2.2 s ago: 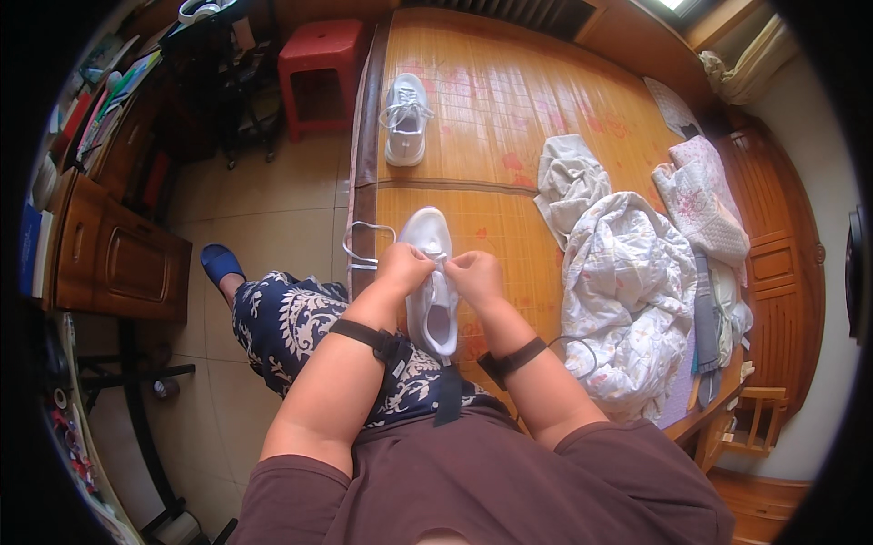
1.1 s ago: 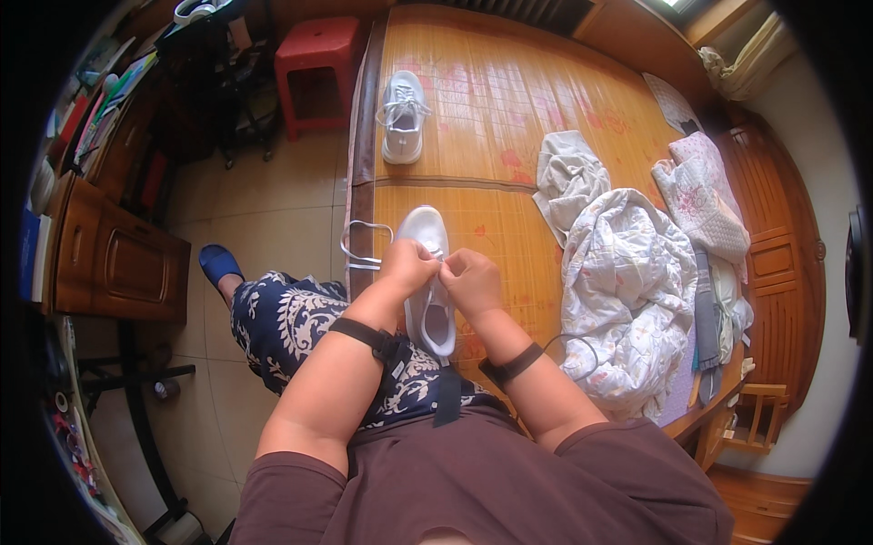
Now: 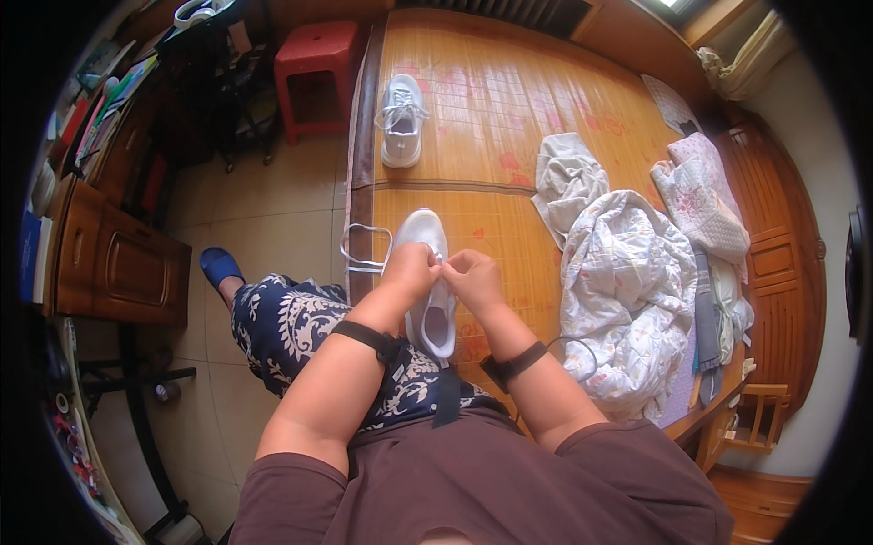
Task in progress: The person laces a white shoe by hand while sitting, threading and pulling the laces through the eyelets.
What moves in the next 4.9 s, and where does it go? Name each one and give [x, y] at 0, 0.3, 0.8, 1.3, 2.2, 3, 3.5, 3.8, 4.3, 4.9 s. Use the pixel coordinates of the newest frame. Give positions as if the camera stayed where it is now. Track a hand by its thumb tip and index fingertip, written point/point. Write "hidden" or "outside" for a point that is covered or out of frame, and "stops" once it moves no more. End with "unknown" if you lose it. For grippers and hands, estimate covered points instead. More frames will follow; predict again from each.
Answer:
left hand: [437, 265]/[430, 262] [436, 263]/[430, 261] [438, 261]/[432, 258] [437, 265]/[431, 260] [439, 265]/[434, 261] [431, 256]/[427, 258] [423, 230]/[420, 241] [437, 258]/[428, 257] stops
right hand: [443, 264]/[447, 264] [444, 262]/[449, 263] [447, 253]/[444, 262] [488, 252]/[477, 260] [458, 252]/[463, 260] [448, 254]/[456, 261] stops

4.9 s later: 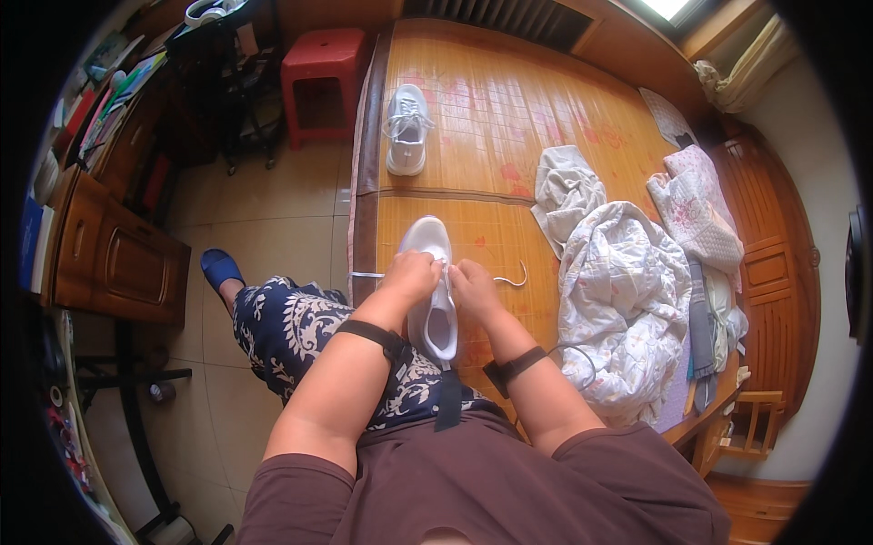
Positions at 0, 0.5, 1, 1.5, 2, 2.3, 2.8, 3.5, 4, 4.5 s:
white shoelace: [446, 267] [447, 268] [463, 274] [444, 268] [448, 271] [457, 276] [467, 273] [460, 273] stops
left hand: [441, 260]/[430, 264] [442, 264]/[432, 267] [438, 252]/[429, 258] [430, 233]/[423, 248] [438, 253]/[428, 253] [439, 284]/[429, 265] [430, 279]/[422, 250] [424, 259]/[413, 253] [421, 259]/[415, 258] [417, 257]/[412, 256]
right hand: [451, 265]/[457, 274] [459, 267]/[466, 275] [514, 261]/[521, 260] [455, 258]/[459, 269] [464, 273]/[471, 281] [478, 271]/[487, 278] [509, 260]/[520, 266] unknown

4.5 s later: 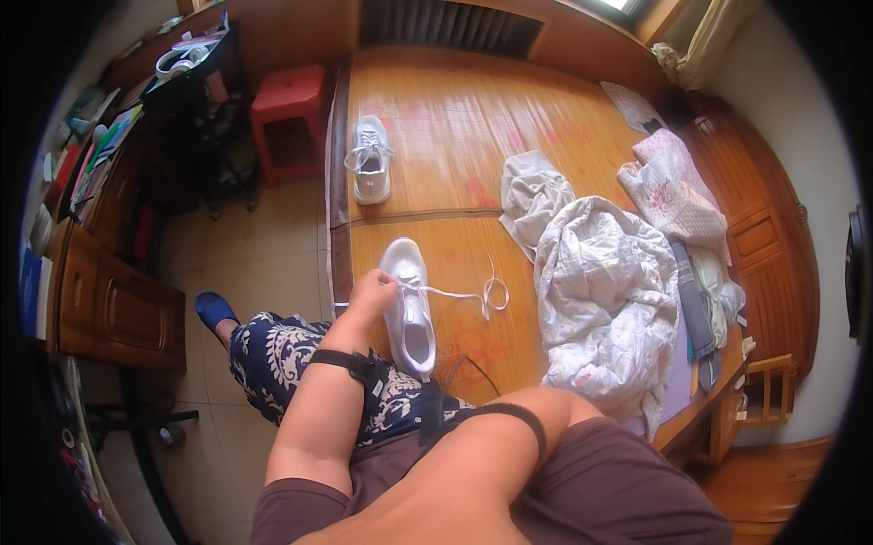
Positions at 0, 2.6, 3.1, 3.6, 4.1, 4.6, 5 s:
white shoelace: [434, 290] [434, 290] [434, 291] [416, 286] [426, 288] [431, 271] [432, 252]
left hand: [392, 280]/[388, 280] [394, 280]/[392, 281] [381, 273]/[379, 274] [380, 271]/[380, 272] [392, 272]/[391, 271] [432, 268]/[436, 280] [397, 247]/[402, 261]

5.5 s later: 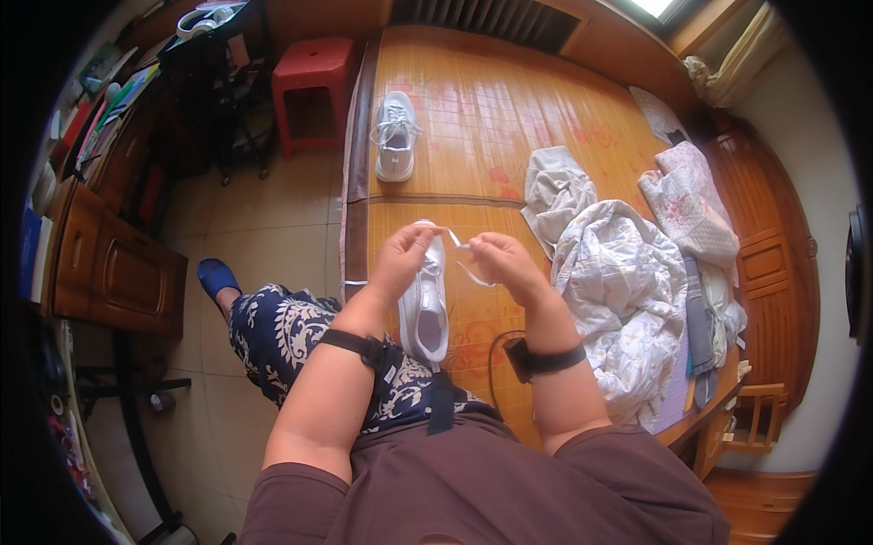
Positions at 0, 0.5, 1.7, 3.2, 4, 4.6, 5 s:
white shoelace: [456, 241] [452, 236] [446, 243] [424, 254] stops
left hand: [431, 226]/[442, 228] [416, 227]/[421, 239] [438, 238]/[440, 257] [408, 280]/[404, 279] stops
right hand: [473, 234]/[472, 255] [489, 226]/[485, 245] [470, 226]/[458, 237] [438, 269]/[443, 266] [422, 280]/[427, 276] stops

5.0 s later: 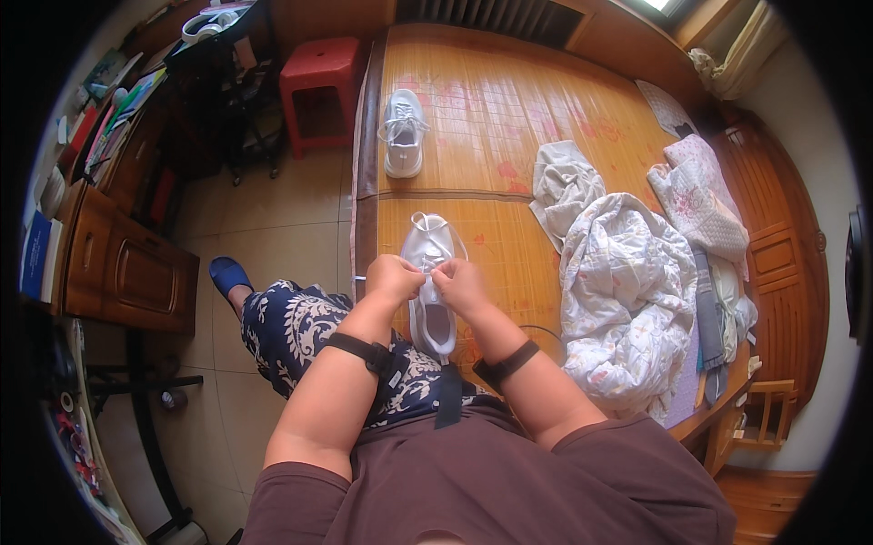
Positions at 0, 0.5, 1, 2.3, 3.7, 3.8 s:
left hand: [419, 273]/[417, 275] [420, 276]/[416, 275] [422, 272]/[417, 275] [417, 273]/[418, 274] [378, 244]/[386, 246] [381, 244]/[390, 248]

